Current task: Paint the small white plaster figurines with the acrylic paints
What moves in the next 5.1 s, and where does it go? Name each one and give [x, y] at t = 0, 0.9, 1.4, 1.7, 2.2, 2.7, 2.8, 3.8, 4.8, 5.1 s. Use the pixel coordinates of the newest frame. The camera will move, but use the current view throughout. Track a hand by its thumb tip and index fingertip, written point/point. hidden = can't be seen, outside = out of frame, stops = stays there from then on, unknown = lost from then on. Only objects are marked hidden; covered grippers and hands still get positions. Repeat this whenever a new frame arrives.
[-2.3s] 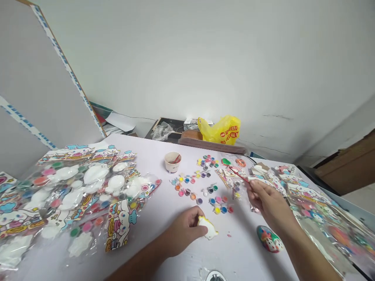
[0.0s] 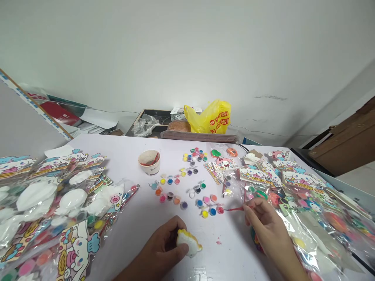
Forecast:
white plaster figurine with yellow edge: [190, 242] [190, 242] [189, 238] [190, 238] [192, 253] [193, 256] [193, 255] [192, 257] [160, 234] [160, 235]
thin red paintbrush: [236, 209] [237, 211] [238, 211] [229, 207] [173, 195] hidden hidden [164, 198] [168, 197] [169, 196]
left hand: [195, 245]/[183, 242] [193, 245]/[183, 242] [191, 242]/[183, 239] [188, 245]/[182, 241] [187, 265]/[186, 252] [186, 269]/[187, 255] [186, 269]/[187, 254] [186, 269]/[186, 255] [154, 241]/[160, 233] [153, 245]/[159, 235]
right hand: [244, 205]/[248, 212] [247, 205]/[251, 216] [249, 204]/[253, 219] [241, 204]/[241, 211] [174, 194]/[175, 199] [168, 193]/[169, 198] [168, 192]/[169, 198] [171, 190]/[174, 199] [171, 194]/[174, 201] [174, 193]/[176, 200]

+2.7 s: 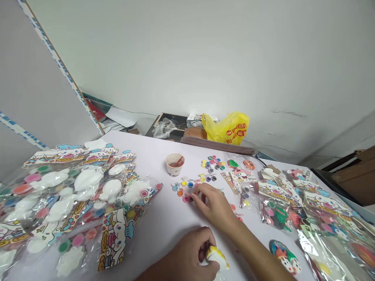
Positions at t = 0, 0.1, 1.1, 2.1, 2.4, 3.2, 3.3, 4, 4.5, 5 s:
white plaster figurine with yellow edge: [217, 258] [217, 257] [217, 258] [185, 232] stops
left hand: [210, 269]/[212, 256] [210, 269]/[211, 255] [211, 269]/[211, 256] [179, 237]/[184, 231] [179, 241]/[184, 233] [180, 238]/[185, 231] stops
right hand: [194, 194]/[194, 199] [194, 194]/[195, 200] [197, 193]/[199, 201] [196, 196]/[199, 203] [198, 196]/[200, 202] [198, 197]/[200, 204] [198, 196]/[200, 205] [200, 193]/[205, 206] stops

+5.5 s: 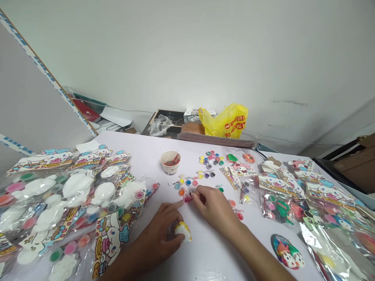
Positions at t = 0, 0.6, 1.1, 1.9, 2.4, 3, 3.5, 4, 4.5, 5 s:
white plaster figurine with yellow edge: [183, 231] [184, 231] [183, 231] [198, 230] [209, 225] stops
thin red paintbrush: [191, 195] [191, 194] [191, 196] [223, 217] [228, 225] stops
left hand: [179, 237]/[183, 231] [179, 237]/[183, 231] [179, 237]/[183, 230] [196, 232]/[190, 232] [212, 228]/[203, 232] [212, 232]/[204, 233] stops
right hand: [195, 194]/[200, 204] [197, 194]/[197, 202] [197, 190]/[198, 200] [239, 218]/[234, 221] [243, 225]/[236, 226] [239, 223]/[233, 226] [239, 223]/[233, 228] stops

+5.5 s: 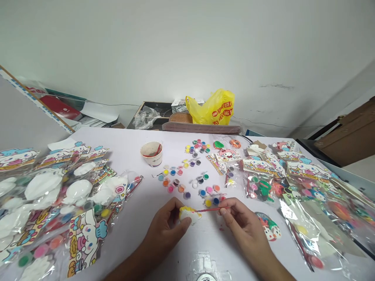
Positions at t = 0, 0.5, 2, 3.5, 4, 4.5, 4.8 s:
left hand: [190, 216]/[183, 220] [190, 215]/[183, 219] [190, 213]/[183, 217] [190, 213]/[184, 216] [189, 214]/[184, 216] [189, 212]/[183, 212] [188, 212]/[184, 213]

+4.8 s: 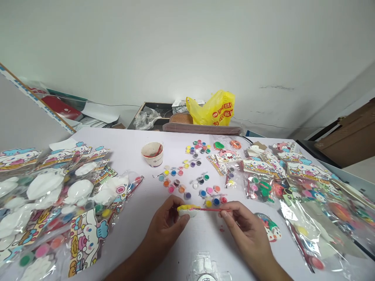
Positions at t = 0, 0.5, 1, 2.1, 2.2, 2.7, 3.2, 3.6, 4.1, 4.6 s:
right hand: [222, 211]/[218, 212] [222, 211]/[219, 213] [222, 212]/[219, 215] [222, 211]/[219, 215] [222, 211]/[219, 215] [223, 211]/[220, 217] [224, 211]/[224, 221] [227, 210]/[228, 225] [224, 213]/[226, 230] [225, 212]/[228, 231]

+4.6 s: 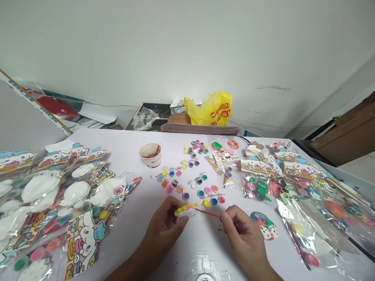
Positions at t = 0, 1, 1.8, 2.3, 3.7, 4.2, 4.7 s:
thin red paintbrush: [209, 213] [208, 213] [212, 213] [213, 206] [209, 216] [205, 221] [210, 217]
left hand: [188, 214]/[183, 213] [188, 215]/[184, 215] [188, 215]/[184, 214] [186, 213]/[181, 214] [189, 222]/[185, 221] [190, 223]/[185, 221] [185, 216]/[179, 212]
right hand: [222, 212]/[226, 231] [221, 211]/[226, 230] [225, 210]/[230, 231] [227, 206]/[225, 217] [220, 218]/[224, 234] [218, 223]/[223, 237] [224, 219]/[226, 235]

